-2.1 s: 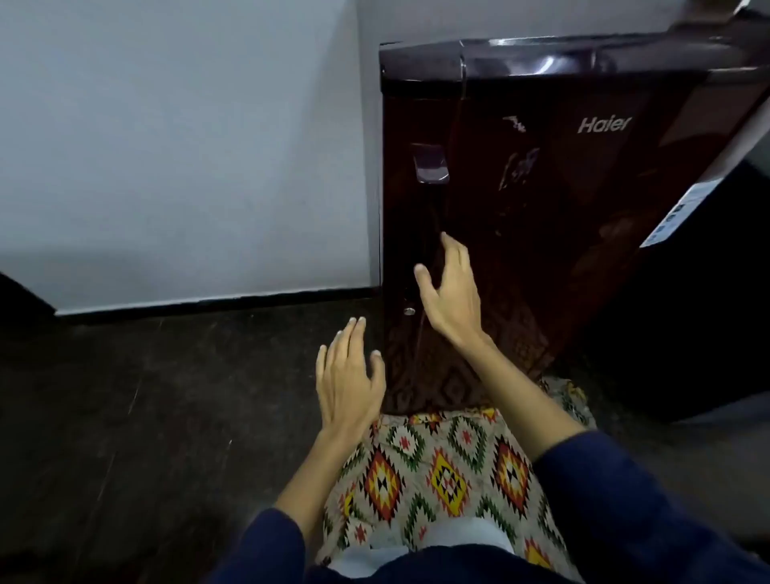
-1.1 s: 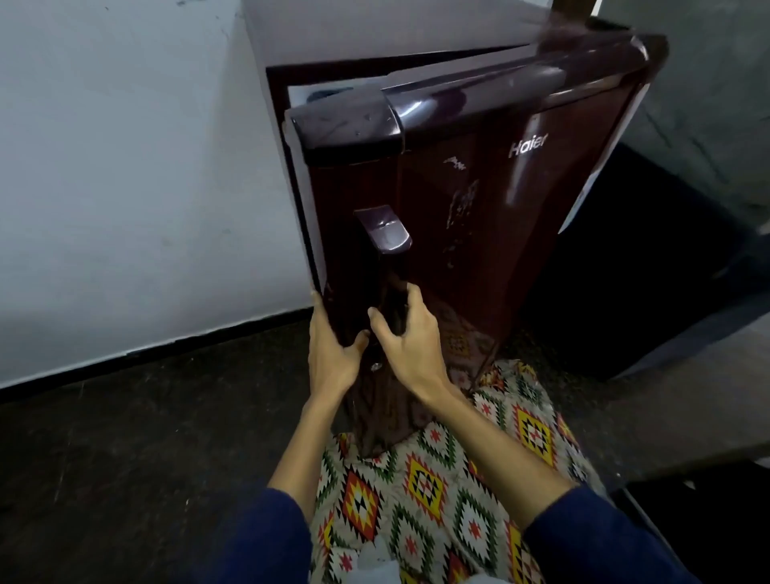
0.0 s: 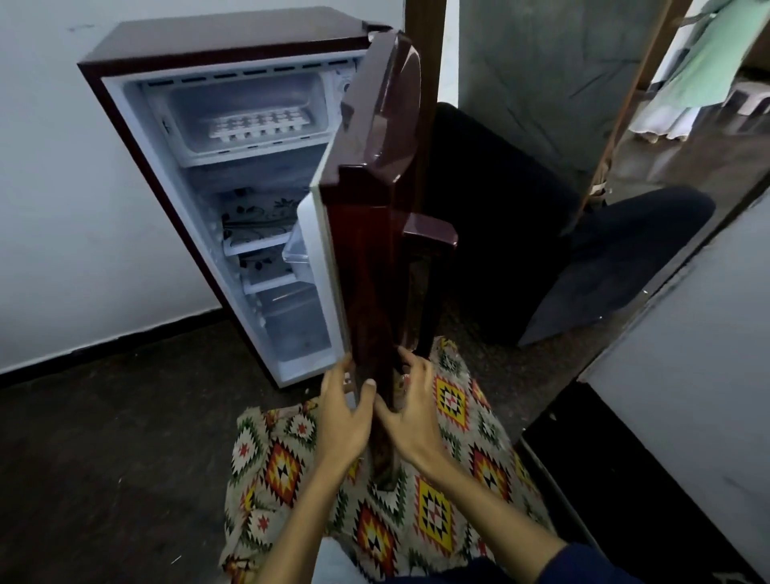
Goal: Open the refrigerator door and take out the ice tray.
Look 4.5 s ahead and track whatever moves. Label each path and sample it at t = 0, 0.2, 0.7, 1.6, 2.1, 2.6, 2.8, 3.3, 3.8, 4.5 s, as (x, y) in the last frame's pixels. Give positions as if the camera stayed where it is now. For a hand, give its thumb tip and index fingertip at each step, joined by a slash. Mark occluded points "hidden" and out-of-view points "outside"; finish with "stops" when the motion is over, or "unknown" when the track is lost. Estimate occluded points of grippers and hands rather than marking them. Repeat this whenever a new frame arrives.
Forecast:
maroon refrigerator door: (373, 259) (419, 268) (470, 264) (505, 242) (414, 281) stops
white plastic ice tray: (259, 123) (259, 123) (259, 123) (259, 123) (259, 123) (259, 123) (259, 123) (261, 120) (292, 177) (514, 456)
left hand: (369, 377)/(353, 352) (400, 398)/(387, 369) (402, 426)/(387, 393) (367, 410)/(346, 379) (287, 321)/(272, 305) (229, 131)/(213, 119) (233, 125)/(211, 117) (240, 125)/(219, 129) (269, 202)/(231, 189) (459, 441)/(467, 391)
right hand: (369, 386)/(398, 346) (407, 382)/(447, 342) (507, 353)/(545, 323) (536, 365)/(557, 346) (380, 312)/(380, 298) (305, 120)/(302, 118) (295, 106)/(305, 100) (299, 114)/(308, 111) (345, 191)/(355, 174) (566, 559)/(606, 553)

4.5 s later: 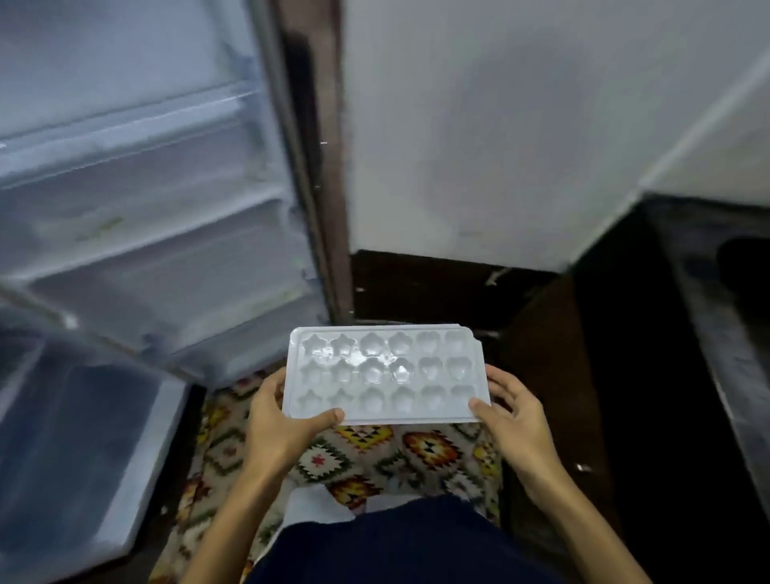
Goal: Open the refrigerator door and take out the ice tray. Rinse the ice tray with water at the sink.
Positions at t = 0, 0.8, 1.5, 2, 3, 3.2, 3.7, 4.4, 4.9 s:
white plastic ice tray: (385, 373) (698, 330) outside outside outside outside outside outside outside
left hand: (345, 416)/(307, 369) (648, 307)/(640, 256) outside outside outside outside outside outside outside
right hand: (469, 396)/(477, 362) (762, 419)/outside outside outside outside outside outside outside outside

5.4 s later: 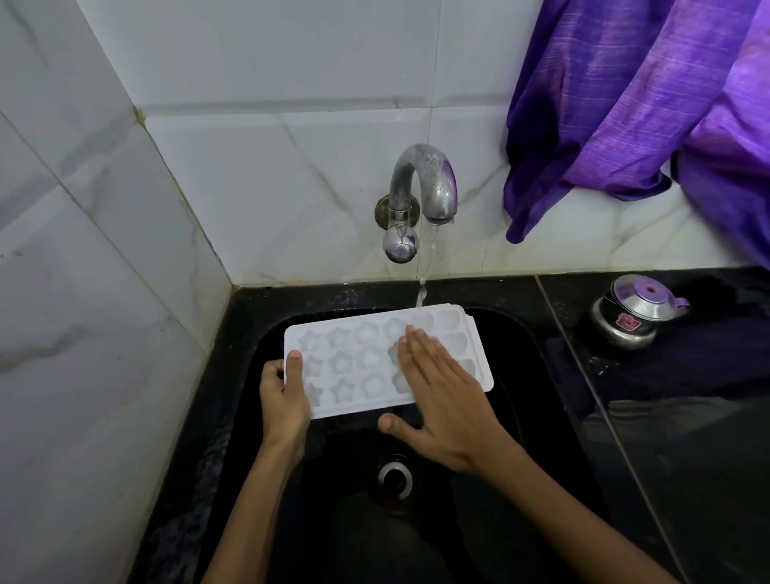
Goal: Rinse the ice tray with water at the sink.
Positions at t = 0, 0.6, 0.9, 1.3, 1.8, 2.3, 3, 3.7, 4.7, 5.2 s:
white plastic ice tray: (385, 360) (393, 366) (395, 363) (393, 359) (413, 359) (420, 361) (416, 359) (447, 356) (490, 362) (454, 335)
left hand: (291, 350)/(298, 366) (301, 351)/(308, 369) (297, 350)/(310, 372) (286, 347)/(310, 355) (307, 339)/(327, 343) (313, 342)/(334, 348) (312, 348)/(334, 350) (341, 335)/(362, 341) (378, 330)/(399, 329) (347, 322)/(371, 328)
right hand: (378, 415)/(404, 332) (402, 402)/(431, 324) (387, 438)/(396, 353) (384, 396)/(394, 331) (377, 404)/(383, 340) (380, 395)/(372, 344) (418, 364)/(416, 312) (388, 379)/(378, 323) (396, 359)/(381, 312) (409, 404)/(380, 366)

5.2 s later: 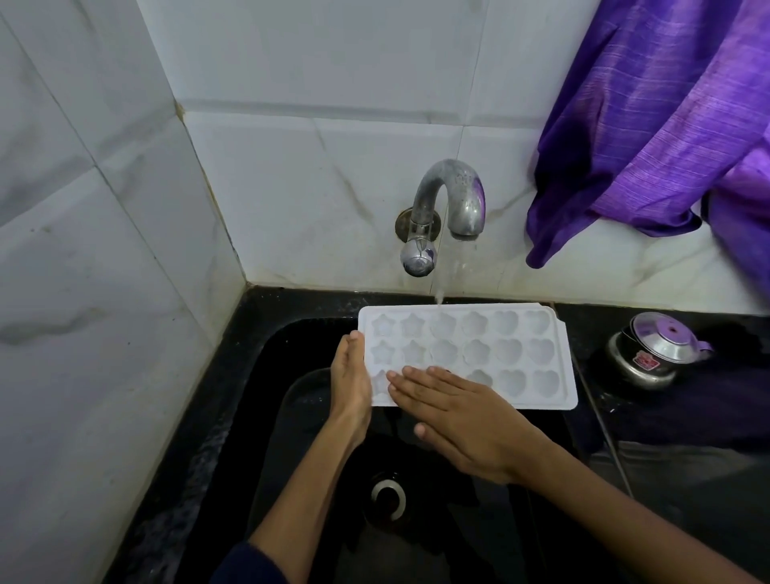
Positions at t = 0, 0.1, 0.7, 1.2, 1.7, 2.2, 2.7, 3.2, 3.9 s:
white plastic ice tray: (464, 355) (456, 356) (389, 388) (409, 431) (410, 509) (413, 533) (399, 478) (384, 410) (375, 390)
left hand: (357, 331)/(380, 339) (350, 330)/(372, 337) (283, 372)/(308, 372) (304, 415)/(321, 411) (305, 514)/(318, 537) (276, 536)/(281, 490) (283, 484)/(307, 475) (290, 421)/(307, 402) (279, 397)/(293, 377)
right hand: (413, 421)/(386, 379) (421, 419)/(396, 378) (478, 376)/(485, 349) (509, 420)/(501, 399) (511, 512)/(515, 523) (551, 547)/(536, 558) (531, 462)/(523, 487) (395, 403)/(402, 360) (418, 392)/(439, 338)

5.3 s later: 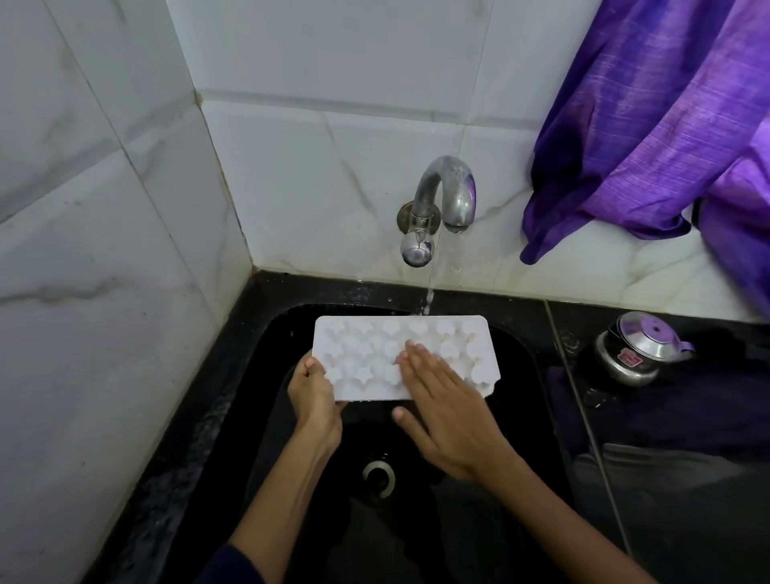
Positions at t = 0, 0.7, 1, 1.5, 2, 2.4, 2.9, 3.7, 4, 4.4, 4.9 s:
white plastic ice tray: (404, 358) (425, 367) (425, 361) (463, 360) (479, 370) (460, 361) (403, 349) (361, 364) (392, 393) (404, 476) (410, 431)
left hand: (314, 359)/(329, 343) (329, 359)/(349, 348) (332, 361)/(350, 348) (368, 352)/(382, 338) (388, 345)/(402, 338) (368, 344)/(385, 336) (315, 338)/(325, 324) (269, 362)/(280, 352) (302, 390)/(306, 386) (312, 482)/(312, 473) (278, 427)/(290, 410)
right hand: (394, 405)/(403, 349) (411, 374)/(433, 325) (380, 390)/(377, 343) (390, 368)/(391, 323) (381, 352)/(384, 311) (412, 398)/(396, 360) (429, 372)/(433, 328) (448, 354)/(434, 339) (482, 388)/(477, 368) (489, 481)/(500, 483) (514, 450)/(535, 464)

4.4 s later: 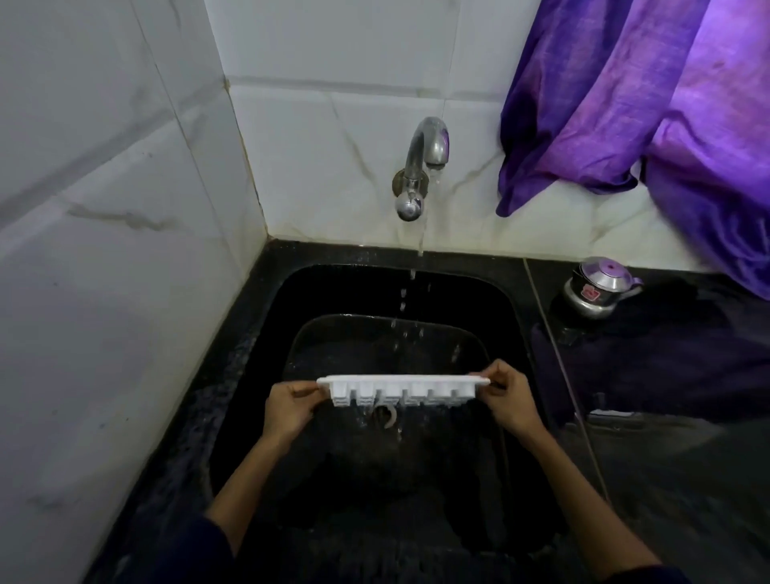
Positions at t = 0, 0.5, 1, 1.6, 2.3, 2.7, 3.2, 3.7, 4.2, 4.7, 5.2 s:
white plastic ice tray: (403, 388) (406, 337) (388, 383) (361, 318) (359, 313) (357, 314) (358, 309) (365, 310) (353, 308) (359, 313) (361, 317)
left hand: (328, 393)/(327, 389) (301, 338)/(311, 324) (309, 373)/(319, 379) (284, 312)/(295, 325) (284, 305)/(297, 316) (280, 306)/(293, 319) (284, 304)/(294, 319) (286, 307)/(299, 322) (280, 308)/(290, 323) (284, 316)/(296, 332) (289, 322)/(300, 337)
right hand: (474, 392)/(481, 387) (490, 352)/(503, 352) (474, 382)/(470, 390) (411, 288)/(411, 279) (397, 289)/(413, 277) (386, 293)/(410, 272) (384, 286)/(405, 265) (404, 300)/(418, 288) (398, 291)/(407, 283) (398, 298)/(416, 293) (401, 305)/(419, 294)

